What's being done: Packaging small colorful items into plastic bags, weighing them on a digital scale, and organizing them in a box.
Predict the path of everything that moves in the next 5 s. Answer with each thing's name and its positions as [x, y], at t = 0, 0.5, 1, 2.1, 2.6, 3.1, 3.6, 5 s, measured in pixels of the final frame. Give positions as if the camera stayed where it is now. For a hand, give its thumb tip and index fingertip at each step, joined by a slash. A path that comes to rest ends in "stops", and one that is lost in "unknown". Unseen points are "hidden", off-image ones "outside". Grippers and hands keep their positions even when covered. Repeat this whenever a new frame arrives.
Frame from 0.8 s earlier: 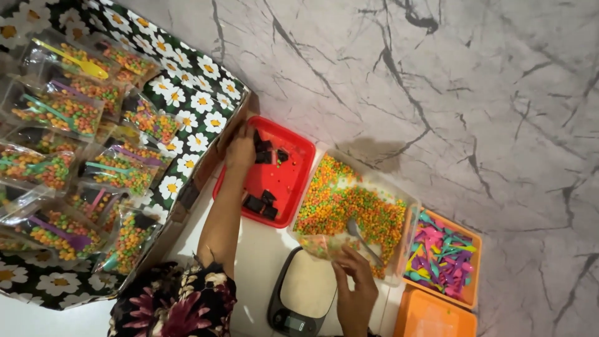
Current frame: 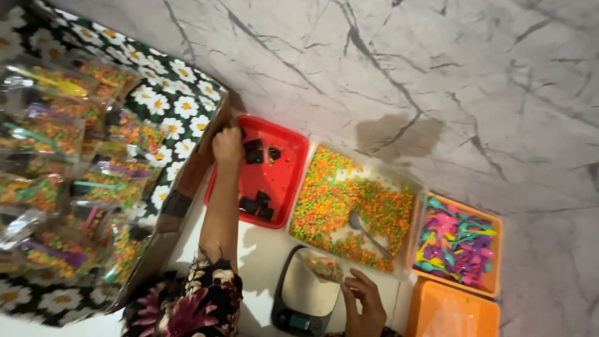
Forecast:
small clear bag of colorful candy: [324, 267] [335, 268] outside outside outside outside outside outside
dark chocolate piece: hidden [294, 237] outside hidden hidden hidden hidden hidden
left hand: [233, 136]/[233, 130] [287, 239]/[288, 232] outside outside outside outside outside outside
right hand: [343, 289]/[347, 284] [348, 290]/[351, 285] outside outside outside outside outside outside

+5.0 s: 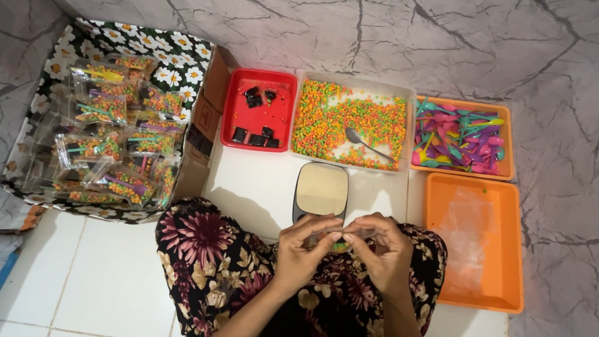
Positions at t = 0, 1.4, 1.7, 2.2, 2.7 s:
small clear bag of colorful candy: [341, 242] [319, 245] [322, 247] [320, 252] [331, 255]
left hand: [338, 237]/[339, 218] [315, 247]/[323, 219] [317, 250]/[329, 226] [323, 251]/[325, 236] [329, 255]/[327, 241]
right hand: [346, 240]/[357, 219] [334, 255]/[330, 242] [335, 260]/[329, 254] [331, 258]/[324, 248] [339, 256]/[352, 227]

